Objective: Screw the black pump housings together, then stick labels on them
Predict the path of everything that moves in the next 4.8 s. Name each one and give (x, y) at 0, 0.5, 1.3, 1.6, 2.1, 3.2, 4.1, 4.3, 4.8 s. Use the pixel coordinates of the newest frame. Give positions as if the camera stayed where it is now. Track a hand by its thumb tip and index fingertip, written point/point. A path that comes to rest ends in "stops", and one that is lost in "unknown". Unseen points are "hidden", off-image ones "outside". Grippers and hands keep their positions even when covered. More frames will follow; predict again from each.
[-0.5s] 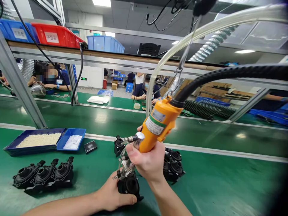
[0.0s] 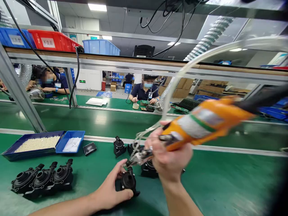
orange electric screwdriver: (187, 129) (171, 129) (151, 129) (158, 128) (178, 126) (178, 128) (174, 122) (160, 125) (161, 125)
black pump housing: (127, 182) (122, 168) (122, 170) (124, 170) (110, 155) (113, 146) stops
black pump housing: (63, 176) (63, 176) (63, 176) (63, 176) (63, 176) (122, 177) (126, 175) stops
left hand: (131, 193)/(127, 162) (126, 175)/(121, 153) (126, 177)/(122, 155) (125, 176)/(121, 155) (113, 158)/(106, 143) (120, 193)/(122, 155) (130, 181)/(125, 157) (129, 182)/(124, 158) (130, 183)/(125, 160)

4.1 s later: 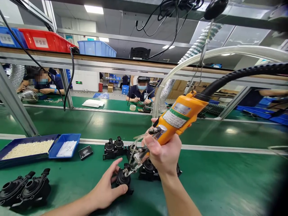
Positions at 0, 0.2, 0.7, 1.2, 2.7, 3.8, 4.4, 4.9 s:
orange electric screwdriver: (170, 124) (157, 127) (158, 128) (203, 133) (205, 130) (158, 130) (151, 132) hidden
black pump housing: (123, 180) (123, 181) (123, 182) (125, 182) (127, 193) (126, 192) (125, 193) (120, 173)
left hand: (127, 186)/(122, 160) (127, 186)/(122, 161) (127, 188)/(122, 163) (129, 192)/(124, 165) (132, 206)/(125, 165) (135, 211)/(133, 176) (133, 209)/(130, 184) (124, 180)/(119, 158)
right hand: (143, 134)/(152, 123) (133, 138)/(144, 128) (135, 136)/(147, 127) (151, 147)/(163, 129) (170, 142)/(170, 127) (128, 144)/(140, 130) (127, 145)/(140, 133) unknown

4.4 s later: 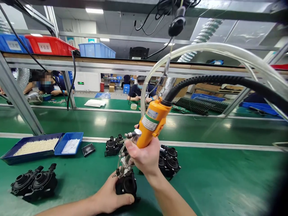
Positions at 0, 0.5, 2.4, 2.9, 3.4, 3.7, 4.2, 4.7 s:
orange electric screwdriver: (148, 128) hidden hidden hidden hidden (165, 127) (172, 124) (166, 124)
black pump housing: (126, 187) (121, 168) hidden hidden (128, 155) stops
black pump housing: (44, 182) (44, 182) (44, 182) (44, 182) (47, 182) (107, 185) (121, 183) (123, 182)
left hand: (134, 201)/(131, 179) (125, 175)/(121, 154) (95, 155)/(95, 137) unknown

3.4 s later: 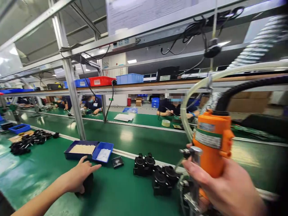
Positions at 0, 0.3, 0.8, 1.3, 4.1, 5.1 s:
orange electric screwdriver: hidden (207, 152) (215, 149) (206, 149) (217, 151) (172, 151)
black pump housing: (87, 182) (137, 208) (154, 214) (155, 214) outside outside
left hand: (86, 197)/(101, 166) outside/(142, 181) outside/(154, 188) outside/(154, 190) outside/(164, 206) outside/(167, 207)

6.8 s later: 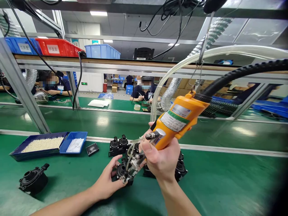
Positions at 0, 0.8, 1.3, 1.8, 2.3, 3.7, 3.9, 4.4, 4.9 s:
orange electric screwdriver: (169, 127) (148, 131) (192, 128) (181, 129) (176, 131) (180, 125) (167, 126) (155, 130) (226, 134)
black pump housing: (122, 172) (122, 174) (106, 158) (107, 148) stops
black pump housing: (34, 180) (34, 180) (34, 180) (34, 180) (36, 180) (130, 181) (131, 181) stops
left hand: (126, 181)/(122, 157) (127, 181)/(122, 160) (109, 162)/(104, 148) (107, 152)/(101, 138) (41, 179)/(48, 159) (133, 187)/(128, 163) (132, 187)/(127, 163) (132, 187)/(128, 165) (134, 191)/(131, 166)
right hand: (139, 139)/(150, 123) (126, 142)/(138, 134) (162, 134)/(168, 136) (157, 135)/(163, 135) (153, 140)/(164, 138) (151, 135)/(160, 122) (140, 138)/(151, 126) (133, 139)/(144, 130) (175, 142)/(184, 128)

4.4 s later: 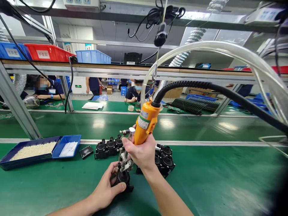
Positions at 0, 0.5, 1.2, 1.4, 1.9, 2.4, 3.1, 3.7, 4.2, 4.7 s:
orange electric screwdriver: (142, 128) (193, 127) (149, 128) (134, 134) (144, 131) (162, 125) (136, 129) (166, 129) (172, 127) (162, 127)
black pump housing: (122, 179) (124, 178) (123, 182) (122, 182) (123, 185) (125, 187) (124, 185) (125, 186) (120, 173) (121, 173)
left hand: (125, 184)/(122, 164) (127, 187)/(124, 164) (128, 186)/(127, 164) (129, 185)/(129, 166) (129, 193)/(127, 163) (129, 198)/(127, 170) (132, 198)/(131, 175) (129, 195)/(124, 166) (124, 178)/(117, 156) (124, 179)/(119, 157)
right hand: (122, 138)/(133, 129) (156, 137)/(164, 124) (121, 145)/(132, 128) (110, 152)/(122, 137) (123, 144)/(133, 130) (136, 135)/(144, 124) (116, 142)/(127, 130) (138, 137)/(149, 126) (142, 138)/(150, 124) (135, 139)/(144, 124)

